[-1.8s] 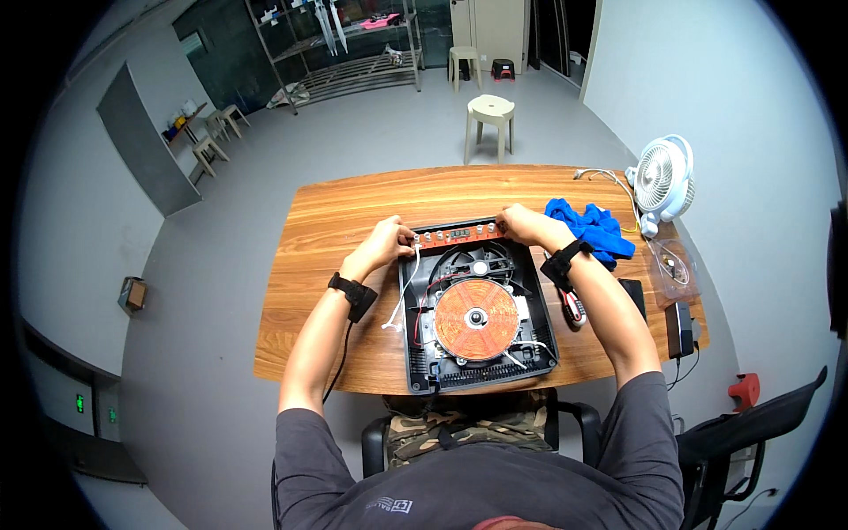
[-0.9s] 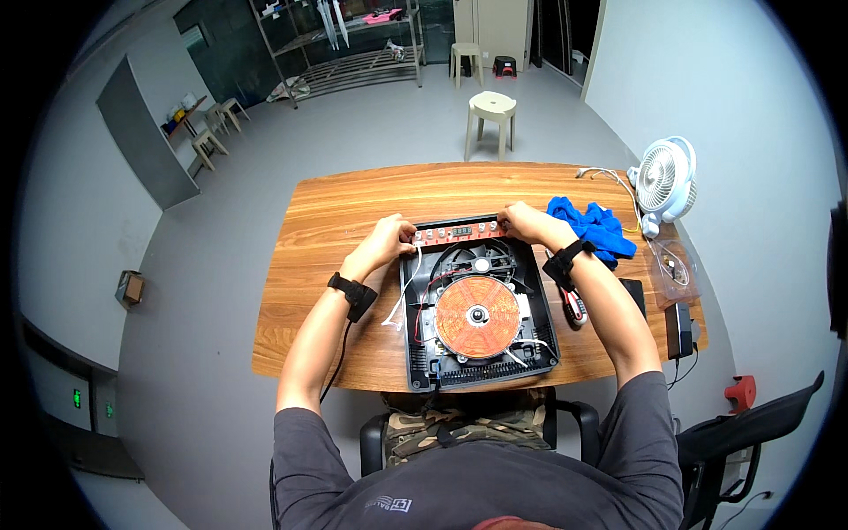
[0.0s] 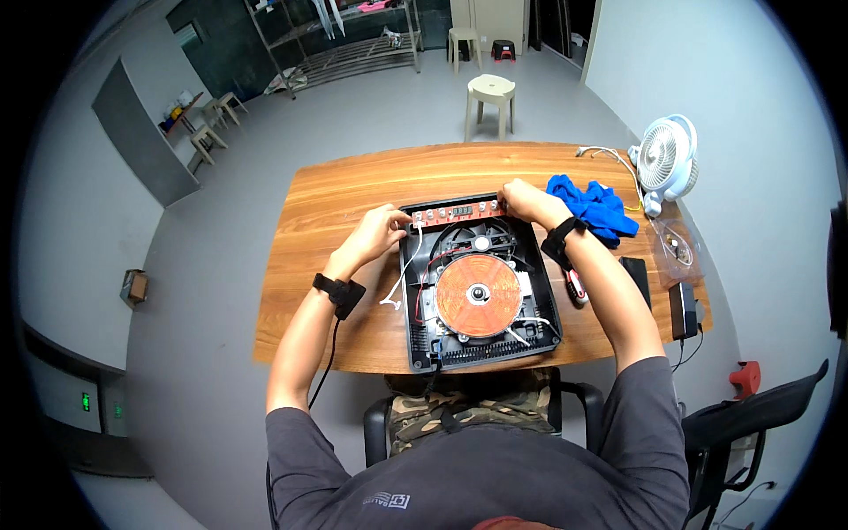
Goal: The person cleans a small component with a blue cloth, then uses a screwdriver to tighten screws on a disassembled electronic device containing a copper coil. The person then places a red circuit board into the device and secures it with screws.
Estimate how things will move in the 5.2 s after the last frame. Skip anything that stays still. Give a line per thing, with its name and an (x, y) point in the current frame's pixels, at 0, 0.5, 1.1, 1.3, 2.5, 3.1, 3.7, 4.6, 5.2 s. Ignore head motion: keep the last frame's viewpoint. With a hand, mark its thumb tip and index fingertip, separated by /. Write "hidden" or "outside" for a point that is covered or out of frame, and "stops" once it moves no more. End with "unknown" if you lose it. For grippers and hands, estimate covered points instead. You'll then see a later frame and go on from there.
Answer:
white ribbon cable: (405, 266) (417, 267) (420, 267) (419, 268) (422, 265) (424, 265) (424, 265) (425, 261) (421, 268)
left hand: (404, 233)/(410, 220) (413, 271)/(417, 264) (416, 277)/(418, 272) (417, 278)/(414, 272) (429, 308)/(424, 303) (431, 308)/(426, 303) (431, 307)/(424, 303) (434, 306)/(428, 301) (416, 251)/(416, 239)

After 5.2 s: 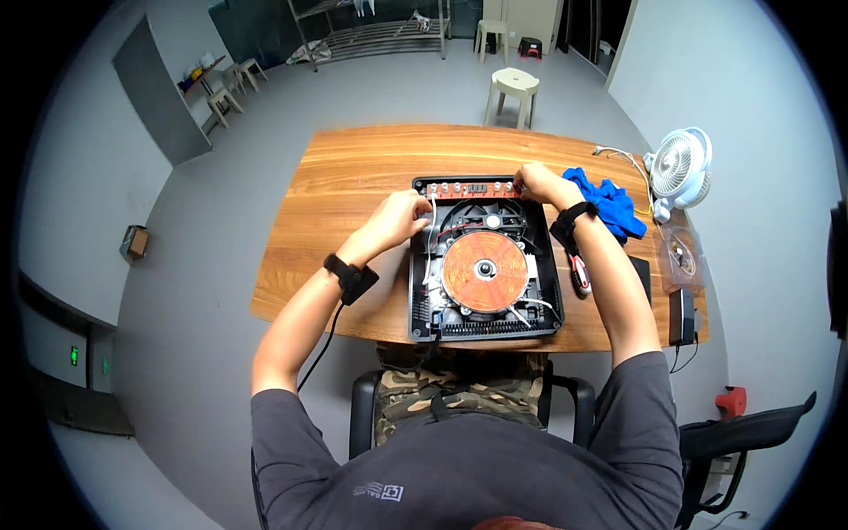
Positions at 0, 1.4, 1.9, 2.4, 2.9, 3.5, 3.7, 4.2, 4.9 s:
left hand: (427, 222)/(428, 210) (362, 192)/(366, 184) (357, 181)/(357, 175) (365, 182)/(366, 179) (364, 180)/(366, 180) (374, 183)/(374, 181) (383, 184)/(383, 181) (419, 193)/(419, 187) (480, 208)/(480, 201)
right hand: (525, 197)/(516, 187) (524, 199)/(515, 188) (525, 199)/(516, 188) (525, 202)/(517, 191) (521, 201)/(514, 192) (521, 198)/(514, 191) (520, 197)/(513, 188) (524, 196)/(514, 176) (566, 260)/(581, 261)

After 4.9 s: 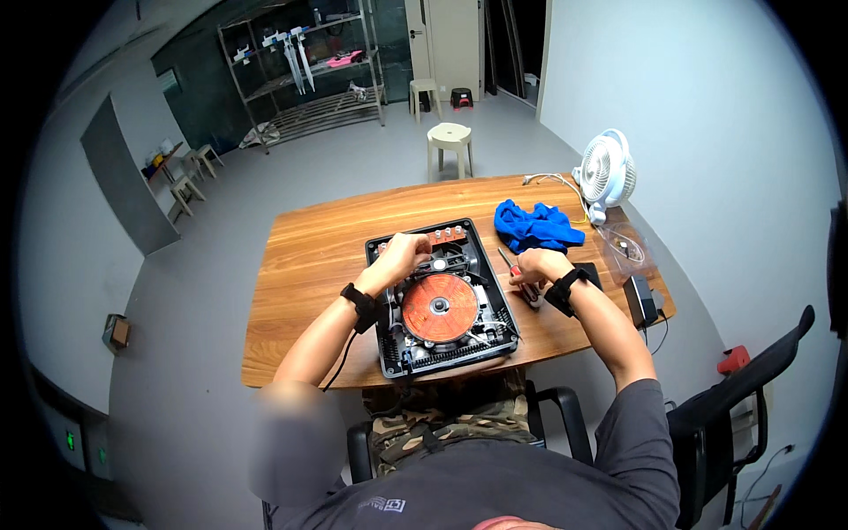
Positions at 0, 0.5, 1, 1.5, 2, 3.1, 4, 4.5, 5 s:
red-handled screwdriver: (523, 282) (520, 256) (476, 255) (476, 251) (479, 252) (493, 206) (471, 200) stops
small metal screw: hidden hidden (422, 249) (422, 245) (426, 246) (455, 238) hidden hidden hidden
left hand: (427, 257)/(426, 251) (420, 254)/(419, 252) (418, 246)/(417, 243) (418, 248)/(419, 246) (422, 248)/(422, 246) (454, 243)/(454, 240) (443, 245)/(438, 237) stops
right hand: (515, 284)/(530, 281) (522, 266)/(531, 261) (481, 265)/(480, 255) (480, 263)/(478, 252) (485, 263)/(479, 251) (500, 202)/(502, 196) (470, 200)/(474, 184) stops

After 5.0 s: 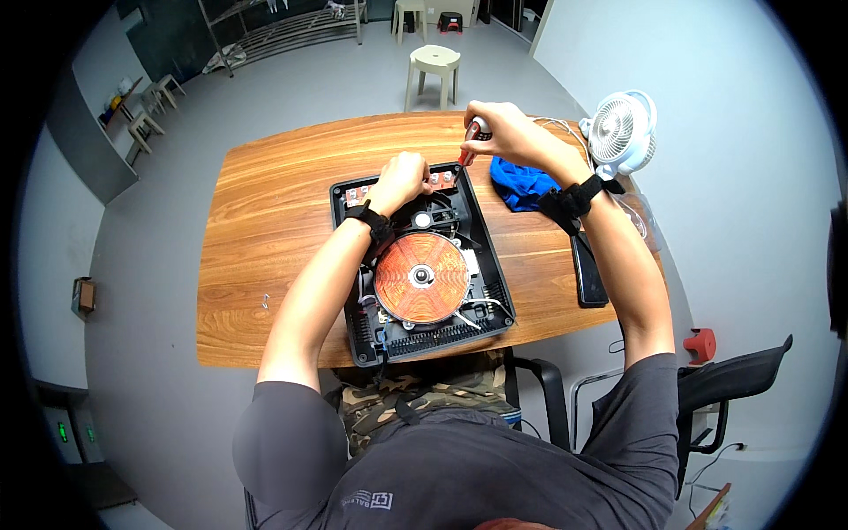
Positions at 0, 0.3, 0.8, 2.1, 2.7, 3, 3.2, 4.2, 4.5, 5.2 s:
right hand: (464, 146)/(471, 125) (463, 146)/(468, 124) (460, 144)/(468, 124) (462, 127)/(479, 128) (459, 122)/(477, 122) (456, 123)/(469, 120) (456, 124)/(471, 119) (470, 120)/(481, 109) (460, 126)/(478, 128) (463, 125)/(482, 132)

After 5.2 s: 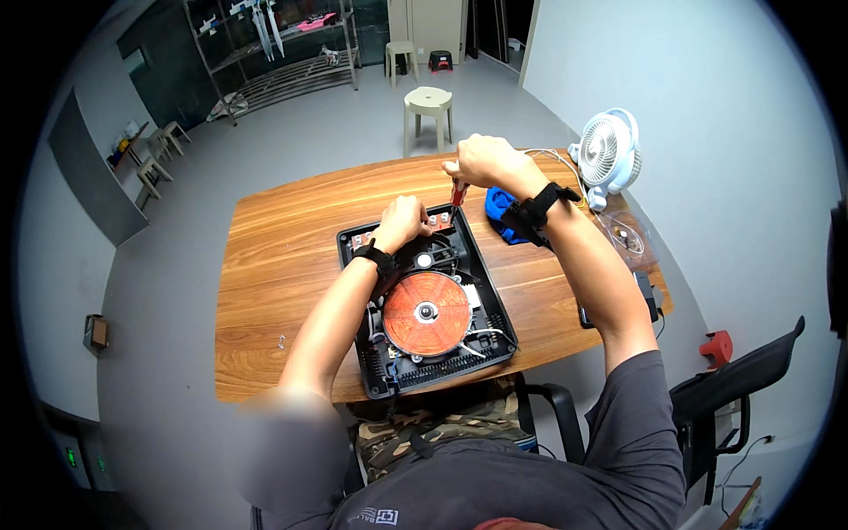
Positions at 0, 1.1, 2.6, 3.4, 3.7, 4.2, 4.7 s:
left hand: (426, 233)/(421, 221) (425, 234)/(420, 222) (425, 233)/(420, 220) (415, 219)/(413, 212) (316, 211)/(314, 207) (284, 239)/(283, 239) (285, 237)/(285, 239)
right hand: (452, 167)/(471, 171) (453, 171)/(469, 181) (455, 191)/(469, 182) (461, 188)/(472, 179) unknown

